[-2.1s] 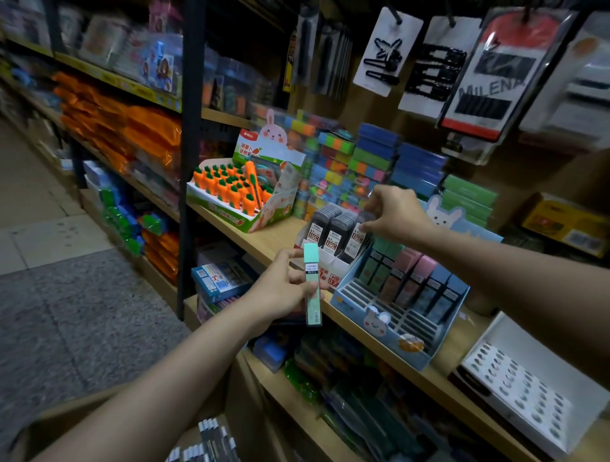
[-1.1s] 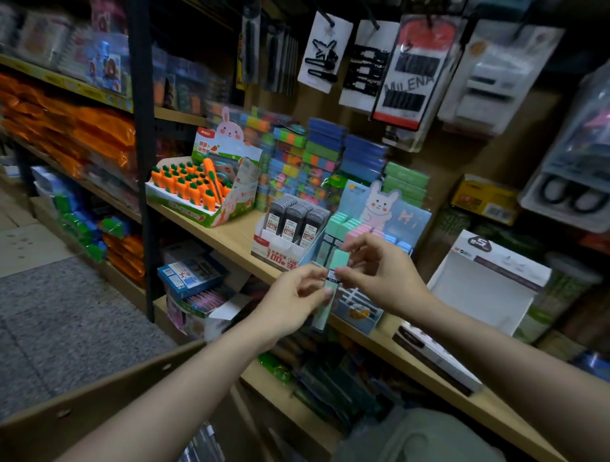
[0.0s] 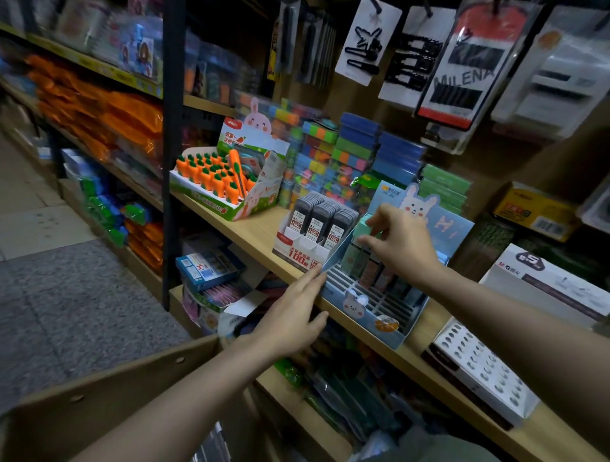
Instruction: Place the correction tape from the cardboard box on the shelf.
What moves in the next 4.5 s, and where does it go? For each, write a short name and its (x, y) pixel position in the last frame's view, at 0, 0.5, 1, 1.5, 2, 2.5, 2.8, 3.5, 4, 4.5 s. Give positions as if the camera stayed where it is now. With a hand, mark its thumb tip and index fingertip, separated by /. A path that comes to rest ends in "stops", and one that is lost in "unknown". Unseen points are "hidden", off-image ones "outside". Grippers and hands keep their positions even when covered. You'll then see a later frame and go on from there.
grey-black lead refill case: hidden hidden hidden outside outside outside outside (161, 452) (246, 311) (276, 275)
light blue refill case: hidden hidden hidden outside outside outside outside (204, 419) (298, 289) (343, 210)
left hand: (331, 310)/(328, 267) (325, 325)/(335, 273) (176, 457)/(186, 447) outside outside outside outside (164, 451)/(165, 406) (253, 304)/(253, 284) (284, 268)/(280, 252)
right hand: (356, 237)/(367, 226) (354, 237)/(366, 221) outside outside outside outside outside (206, 410)/(213, 382) (297, 269)/(313, 253) (345, 190)/(363, 179)

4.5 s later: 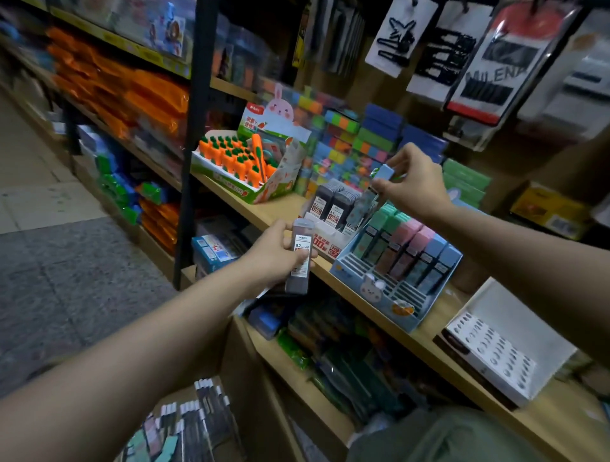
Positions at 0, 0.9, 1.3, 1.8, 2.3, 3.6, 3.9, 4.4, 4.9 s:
grey-black lead refill case: (300, 255) (312, 270) (320, 272) (325, 284) (325, 283) (368, 197) (359, 211) (353, 222) (350, 221)
light blue refill case: (368, 197) (389, 234) (422, 243) (430, 265) (423, 266) (418, 262) (418, 262) (418, 262) hidden
left hand: (308, 249)/(305, 234) (322, 263)/(322, 246) (329, 266)/(329, 246) (336, 277)/(336, 263) (335, 276)/(336, 261) (331, 246)/(330, 220) (328, 270)/(337, 232) (323, 281)/(337, 241) (179, 385)/(183, 396)
right hand: (371, 179)/(390, 168) (384, 220)/(399, 211) (425, 227)/(445, 213) (428, 251)/(445, 242) (423, 256)/(439, 248) (378, 176)/(385, 171) (366, 190)/(375, 186) (358, 202)/(366, 196) (230, 389)/(218, 385)

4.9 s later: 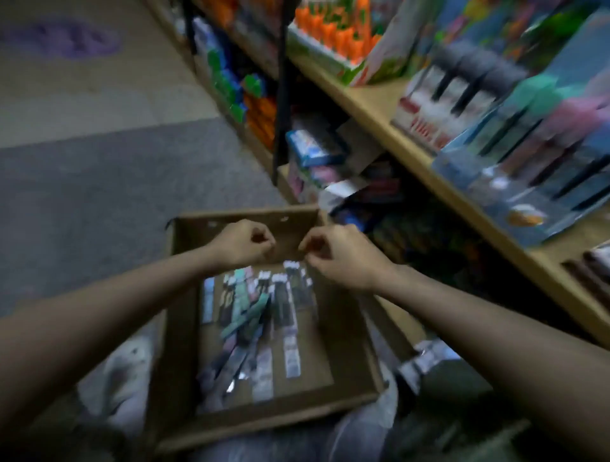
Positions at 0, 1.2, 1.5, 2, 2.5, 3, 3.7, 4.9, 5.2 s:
pink refill case: hidden (241, 343) (254, 312) (330, 188) (406, 156) (386, 104) (430, 132) (587, 143) (578, 138)
black lead refill case: (265, 376) (276, 356) (292, 312) (410, 201) outside (532, 40) (493, 93) stops
left hand: (270, 247)/(272, 255) (248, 344)/(241, 340) (262, 296)/(269, 297) (352, 179)/(369, 141) (429, 126)/(443, 143) (394, 91)/(416, 89) (436, 116)/(451, 120) (481, 208)/(511, 168) (476, 202)/(512, 159)
right hand: (309, 257)/(300, 252) (275, 348)/(275, 337) (293, 296)/(292, 284) (405, 177)/(412, 157) outside (538, 17)/outside (519, 28)/(532, 6) outside (604, 109)/outside

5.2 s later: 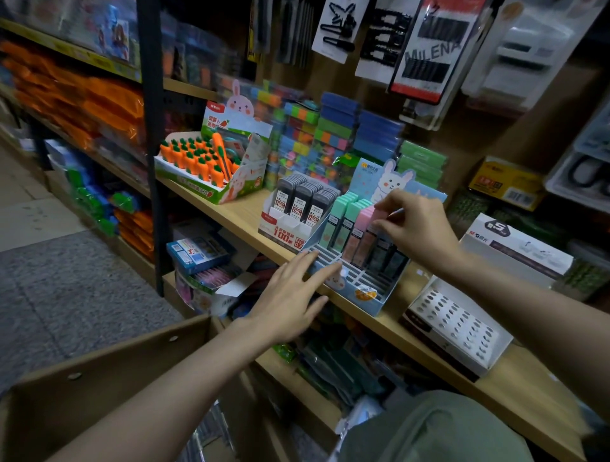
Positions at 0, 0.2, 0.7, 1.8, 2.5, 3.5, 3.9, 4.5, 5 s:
black lead refill case: hidden hidden hidden outside outside outside outside outside (175, 345)
black lead refill case: hidden hidden hidden outside outside outside outside outside (186, 363)
pink refill case: outside outside outside outside outside outside outside outside (215, 357)
left hand: (327, 292)/(339, 258) (326, 291)/(337, 257) (327, 295)/(339, 257) outside outside outside outside outside (185, 353)/(184, 334)
right hand: (373, 222)/(376, 211) (372, 221)/(380, 212) (372, 233)/(381, 221) outside outside outside outside outside/(187, 461) (213, 352)/(218, 319)

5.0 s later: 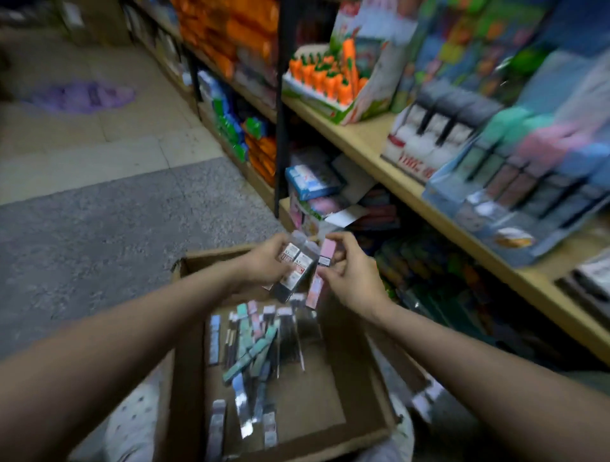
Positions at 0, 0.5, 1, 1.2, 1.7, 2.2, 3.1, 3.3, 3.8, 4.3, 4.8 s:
black lead refill case: (286, 257) (420, 191) (399, 185) (387, 182) (394, 185) (426, 180) (422, 110) (422, 89) (406, 120) (401, 128) (403, 125)
black lead refill case: (296, 271) (448, 193) (422, 186) (408, 183) (414, 186) (447, 186) (430, 109) (426, 87) (410, 117) (405, 122) hidden
pink refill case: (320, 273) (594, 161) (519, 168) (505, 172) (494, 173) stops
left hand: (294, 265)/(294, 250) (439, 191)/(448, 177) (416, 184)/(421, 168) (403, 179)/(404, 164) (410, 180)/(411, 162) (445, 174)/(451, 158) (399, 152)/(399, 139) (370, 168)/(375, 129) (389, 165)/(389, 119) (388, 171)/(390, 124) (274, 261)/(278, 260)
right hand: (318, 270)/(325, 241) (584, 152)/outside (517, 169)/(545, 129) (505, 174)/(525, 138) (490, 175)/(510, 156) (464, 157)/(471, 131) (444, 74)/(448, 64) (441, 49)/(446, 40) (413, 94)/(423, 84) (407, 95)/(414, 89) (310, 268)/(306, 271)

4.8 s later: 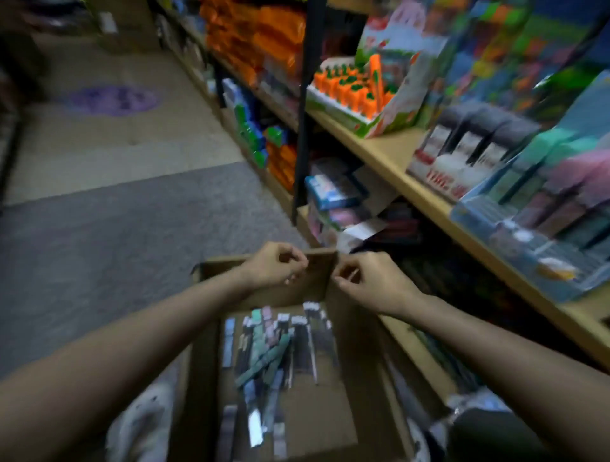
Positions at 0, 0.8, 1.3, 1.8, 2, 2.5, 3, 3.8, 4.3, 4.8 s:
mint green refill case: (256, 368) (266, 351) (245, 349) (263, 343) (287, 314) (454, 280) (571, 263) (487, 227) (486, 231) (495, 230)
pink refill case: (269, 325) (269, 325) (270, 321) (291, 331) (320, 301) (499, 252) outside (603, 199) (589, 203) (581, 205)
left hand: (299, 267)/(303, 267) (270, 361)/(263, 351) (253, 352)/(247, 354) (268, 344)/(271, 342) (294, 311)/(286, 280) (438, 259)/(456, 213) (573, 233)/(580, 186) (480, 230)/(492, 171) (480, 235)/(492, 177) (487, 233)/(505, 176)
right hand: (336, 278)/(332, 281) (288, 343)/(291, 331) (267, 330)/(278, 319) (292, 342)/(294, 306) (323, 312)/(325, 266) (478, 265)/(512, 181) outside (604, 189)/outside (583, 201)/outside (585, 199)/outside

